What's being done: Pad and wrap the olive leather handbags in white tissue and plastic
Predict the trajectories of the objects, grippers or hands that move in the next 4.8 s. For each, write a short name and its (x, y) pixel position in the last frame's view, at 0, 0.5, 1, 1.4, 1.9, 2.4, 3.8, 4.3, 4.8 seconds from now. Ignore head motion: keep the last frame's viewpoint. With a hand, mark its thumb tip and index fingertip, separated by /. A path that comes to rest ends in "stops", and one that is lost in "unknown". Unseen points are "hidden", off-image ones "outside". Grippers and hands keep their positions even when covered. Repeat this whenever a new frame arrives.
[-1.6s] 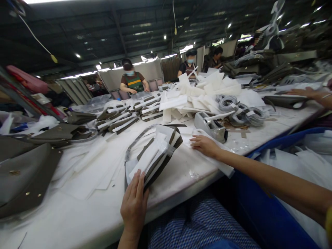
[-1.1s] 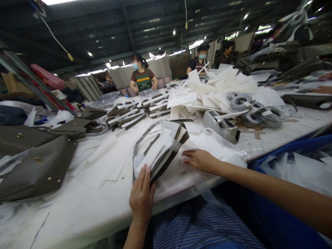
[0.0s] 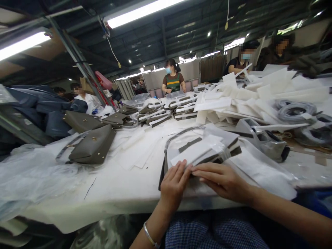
olive handbag with white padding: (200, 156) (199, 162) (202, 162) (202, 163) (205, 161) (204, 162) (206, 163) stops
white wrapping strip: (205, 197) (184, 150) (184, 151) (183, 151) (186, 160) (195, 189) (203, 188) (202, 190) (208, 204)
left hand: (186, 176)/(192, 167) (197, 184)/(203, 175) (200, 184)/(206, 177) (201, 184)/(207, 176) (200, 185)/(205, 176) (200, 186)/(194, 172) (199, 186)/(200, 174) stops
right hand: (203, 178)/(191, 172) (178, 146)/(184, 145) (178, 145)/(183, 146) (179, 144)/(179, 144) (199, 169)/(190, 169) (204, 184)/(195, 182) (219, 208)/(207, 205) (207, 210)/(202, 211) (224, 222)/(213, 220)

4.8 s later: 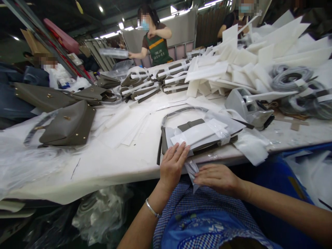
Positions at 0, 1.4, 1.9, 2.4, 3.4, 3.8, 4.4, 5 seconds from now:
olive handbag with white padding: (195, 136) (193, 135) (188, 135) (191, 133) stops
white wrapping strip: (192, 172) (186, 149) (180, 140) stops
piece of clear tape: hidden hidden hidden hidden hidden (256, 98) (268, 128) (278, 129)
left hand: (183, 157)/(189, 147) (181, 156)/(186, 147) (182, 155)/(184, 152) (180, 153)/(184, 142) stops
right hand: (204, 184)/(195, 184) (193, 145)/(191, 147) (179, 133)/(180, 134) (175, 133)/(178, 133) unknown

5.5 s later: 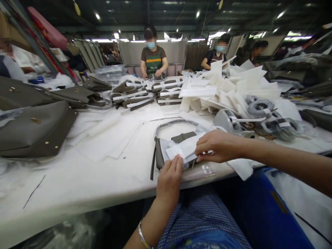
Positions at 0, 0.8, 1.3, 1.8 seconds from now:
piece of clear tape: (196, 158) (177, 152) (179, 153) (176, 151)
right hand: (200, 158)/(203, 158) (179, 151)/(178, 149) (175, 151)/(174, 148) (173, 147)/(171, 141)

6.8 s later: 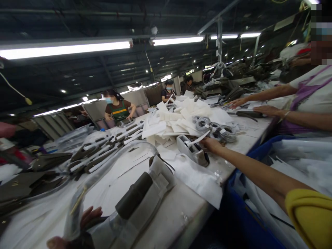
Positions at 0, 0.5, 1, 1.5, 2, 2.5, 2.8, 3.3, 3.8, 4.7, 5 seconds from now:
olive handbag with white padding: hidden hidden (136, 206) (134, 215) stops
white wrapping strip: hidden hidden (118, 231) outside (108, 247) stops
brown hang tag with string: hidden (204, 139) (207, 130) (175, 165) (171, 173) (165, 192) (162, 194) (159, 211) (164, 195) (165, 195) (156, 217)

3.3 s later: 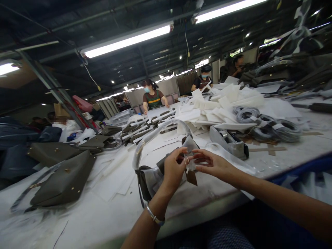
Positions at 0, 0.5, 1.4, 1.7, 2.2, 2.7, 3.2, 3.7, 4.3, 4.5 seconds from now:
brown hang tag with string: (192, 176) (197, 167) (200, 165) (192, 176) (176, 181) (172, 165) (161, 163) (148, 180) (139, 172) (136, 173)
left hand: (191, 158)/(187, 150) (185, 159)/(180, 152) (194, 167)/(193, 165) (180, 153)/(182, 157) (172, 152)/(175, 152) (129, 150)/(132, 148) (140, 155)/(144, 150) (115, 170)/(117, 162) (119, 172)/(127, 170) (123, 182)/(130, 187)
right hand: (196, 168)/(192, 153) (197, 163)/(196, 161) (197, 159)/(198, 161) (189, 169)/(190, 171) (174, 178)/(169, 166) (158, 155)/(161, 162) (146, 156)/(145, 158) (152, 178)/(146, 177) (135, 172)/(132, 171) (136, 171)/(133, 169)

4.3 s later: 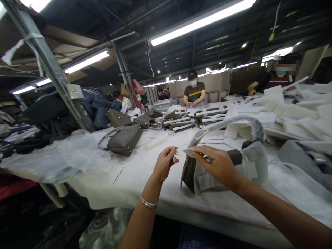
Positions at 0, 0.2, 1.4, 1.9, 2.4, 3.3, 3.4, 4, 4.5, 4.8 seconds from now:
olive handbag with white padding: (226, 169) (226, 169) (226, 169) (226, 169) (226, 169) (222, 167) (222, 167) (223, 167) (221, 168) (221, 162)
white wrapping strip: (204, 180) (204, 180) (204, 180) (204, 180) (204, 180) (205, 173) (204, 173) (205, 174) (203, 172) (203, 168)
brown hang tag with string: (196, 155) (195, 155) (190, 185) (195, 179) (200, 173) (195, 176) (195, 176) (196, 176) (202, 177) (201, 174)
coiled strap in plastic: hidden hidden hidden outside outside (234, 123) (236, 122) (236, 121) (241, 127) (235, 116)
left hand: (175, 148)/(178, 149) (180, 158)/(181, 165) (187, 196)/(186, 193) unknown
right hand: (194, 153)/(190, 152) (195, 153)/(190, 151) (196, 148)/(194, 146) outside outside (222, 131)/(215, 130) (225, 128)/(216, 129) (225, 127)/(217, 131) (226, 138)/(221, 138) outside

